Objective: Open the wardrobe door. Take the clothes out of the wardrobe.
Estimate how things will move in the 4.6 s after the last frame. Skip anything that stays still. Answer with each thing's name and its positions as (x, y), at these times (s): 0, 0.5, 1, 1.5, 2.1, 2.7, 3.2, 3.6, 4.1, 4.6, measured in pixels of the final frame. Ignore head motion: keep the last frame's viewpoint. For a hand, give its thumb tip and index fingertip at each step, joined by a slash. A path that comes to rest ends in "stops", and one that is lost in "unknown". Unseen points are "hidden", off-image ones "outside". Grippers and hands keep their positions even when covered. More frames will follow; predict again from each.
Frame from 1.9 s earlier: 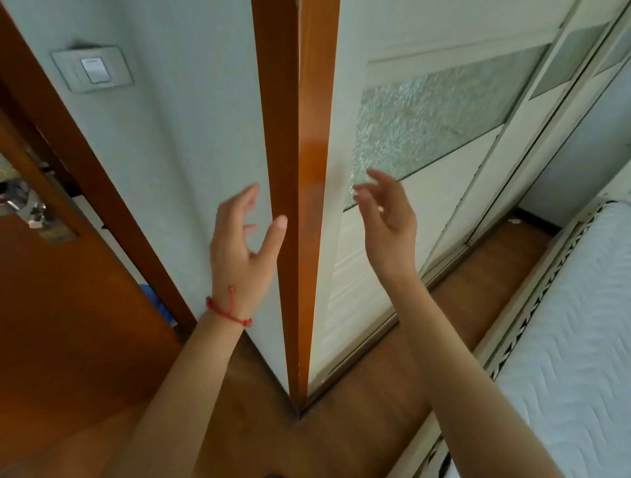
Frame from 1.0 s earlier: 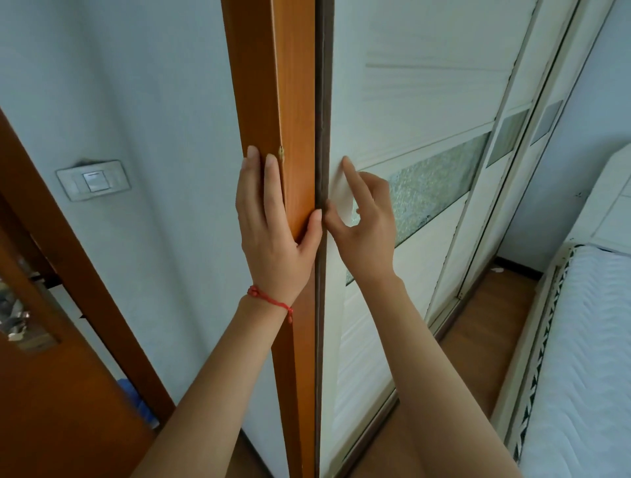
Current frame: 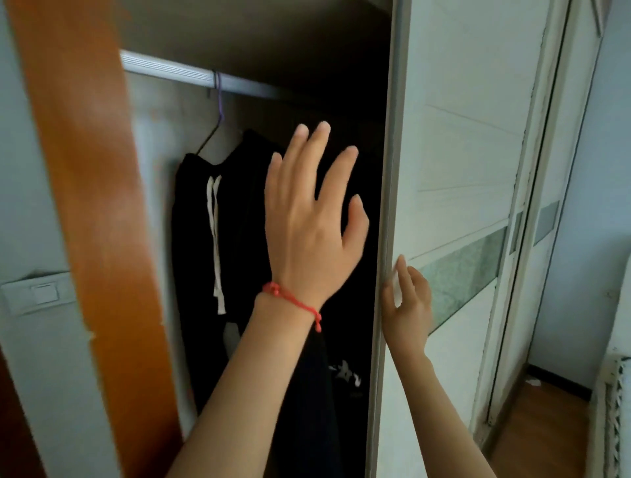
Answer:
white sliding wardrobe door: (458, 274) (502, 239) (505, 221) (513, 211) (518, 207) stops
black drawstring pants on purple hanger: (217, 296) (217, 296) (217, 296) (217, 296) (217, 296) (216, 282) (222, 277) (228, 277) (251, 274) (348, 363)
navy top on purple hanger: (306, 394) (306, 394) (306, 394) (306, 394) (306, 394) (306, 394) (347, 229) (353, 227) (367, 235) (451, 360)
left hand: (348, 191)/(346, 152) (355, 54)/(355, 11) (368, 42)/outside (362, 44)/outside (354, 114)/(350, 101) (251, 132)/(240, 143) (247, 150)/(237, 154) (239, 143)/(239, 150) (285, 146)/(285, 158) (394, 254)/(399, 260)
right hand: (388, 281)/(397, 255) (421, 266)/(428, 241) (445, 254)/(455, 235) (468, 240)/(477, 225) (458, 220)/(461, 207) (327, 140)/(328, 156) (318, 154)/(319, 162) (323, 151)/(323, 162) (355, 167)/(357, 180) (474, 285)/(475, 299)

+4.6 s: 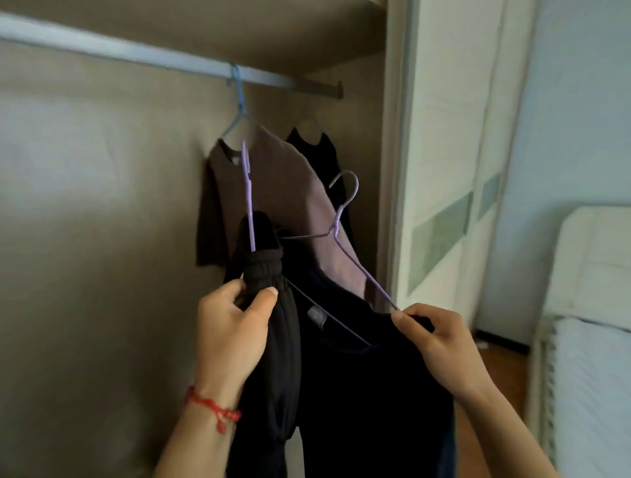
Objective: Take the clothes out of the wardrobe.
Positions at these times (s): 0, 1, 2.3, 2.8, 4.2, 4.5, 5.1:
black drawstring pants on purple hanger: (268, 394) outside hidden hidden hidden outside outside
left hand: (273, 283)/(279, 293) outside unknown

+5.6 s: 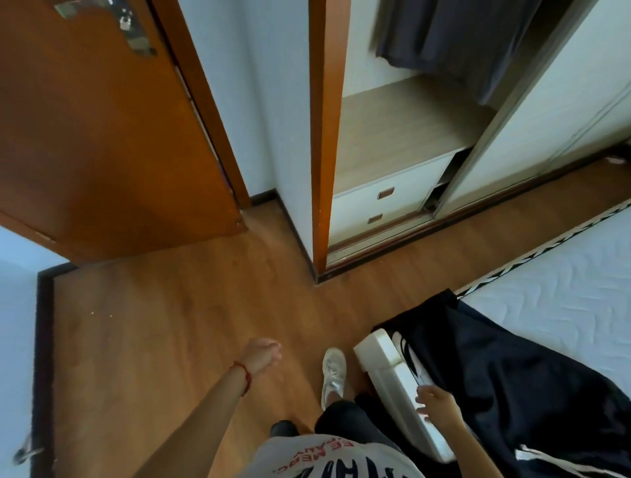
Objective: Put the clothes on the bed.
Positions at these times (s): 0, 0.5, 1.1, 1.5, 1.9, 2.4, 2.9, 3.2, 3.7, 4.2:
mauve cat T-shirt on blue hanger: (454, 39) (454, 39) (454, 39) (454, 39) (454, 39) (454, 39) outside outside outside outside
left hand: (278, 353)/(278, 356) (309, 261)/(306, 266) (407, 179)/(406, 184) (428, 151)/(430, 152) (453, 78)/(456, 80) outside outside outside outside outside
right hand: (418, 395)/(416, 401) (427, 280)/(422, 280) (456, 264)/(451, 263) (504, 219)/(500, 216) (542, 89)/(535, 90) outside outside outside outside outside

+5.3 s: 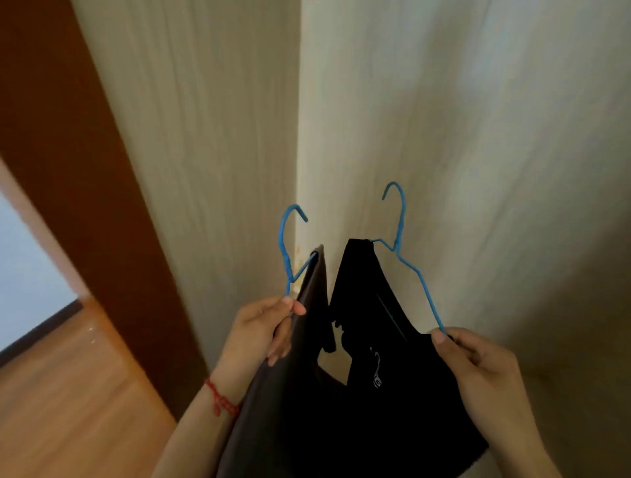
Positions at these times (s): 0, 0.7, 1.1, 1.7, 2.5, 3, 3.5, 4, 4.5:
mauve cat T-shirt on blue hanger: (281, 409) outside outside outside hidden hidden hidden hidden hidden
black Li-Ning T-shirt on blue hanger: (399, 404) outside outside outside outside hidden hidden hidden hidden
left hand: (287, 296)/(304, 314) outside outside outside unknown
right hand: (429, 331)/(418, 349) outside outside outside unknown

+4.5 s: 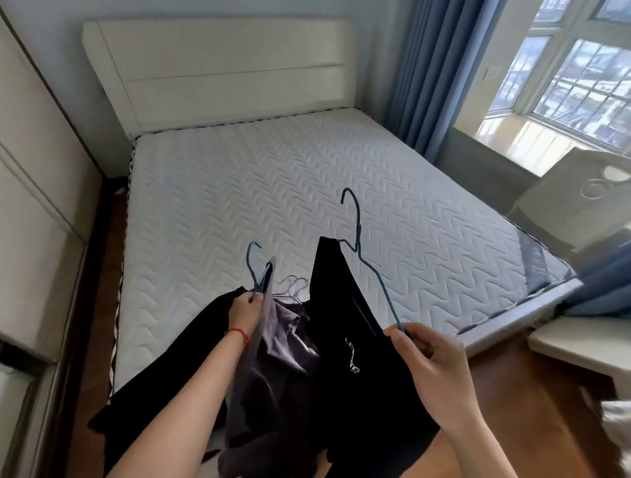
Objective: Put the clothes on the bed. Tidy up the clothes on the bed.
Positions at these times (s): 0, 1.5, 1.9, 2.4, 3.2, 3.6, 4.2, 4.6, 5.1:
mauve cat T-shirt on blue hanger: (274, 384) (499, 290) hidden hidden hidden hidden hidden hidden hidden
black Li-Ning T-shirt on blue hanger: (367, 384) outside outside outside (535, 202) (490, 215) (464, 236) (466, 233) (469, 236)
left hand: (261, 296)/(265, 307) (602, 231)/(602, 229) (612, 191)/(613, 189) (582, 188)/(584, 187) (485, 173)/(483, 175) (445, 191)/(443, 192) (423, 213)/(421, 215) (423, 217)/(417, 214) (434, 233)/(436, 236)
right hand: (389, 330)/(382, 341) outside outside outside (531, 164)/(529, 166) (486, 180)/(483, 181) (458, 202)/(457, 204) (465, 198)/(462, 195) (490, 215)/(495, 216)

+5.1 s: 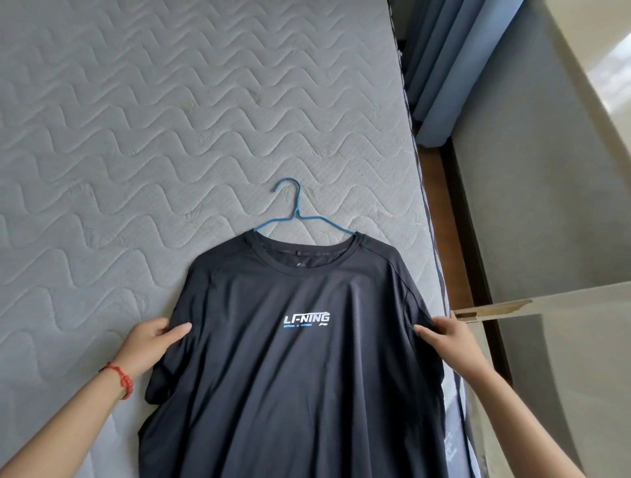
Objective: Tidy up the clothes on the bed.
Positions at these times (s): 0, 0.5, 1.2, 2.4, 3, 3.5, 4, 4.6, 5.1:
black Li-Ning T-shirt on blue hanger: (301, 365) (302, 376) (301, 378) (290, 377) (296, 378) (299, 378) (296, 388) (298, 385) (302, 386)
left hand: (189, 325)/(186, 338) (173, 320)/(170, 317) (132, 341)/(137, 338) (16, 327)/(29, 331) (55, 394)/(67, 379) (105, 368)/(90, 350) (276, 353)/(267, 317) (338, 357)/(330, 321) (338, 356)/(331, 320)
right hand: (410, 328)/(424, 337) (423, 308)/(437, 318) (309, 342)/(320, 317) (303, 338)/(320, 317) (304, 340)/(321, 317) (307, 343)/(321, 315) (309, 344)/(316, 314) (467, 343)/(460, 336) (513, 338)/(530, 337)

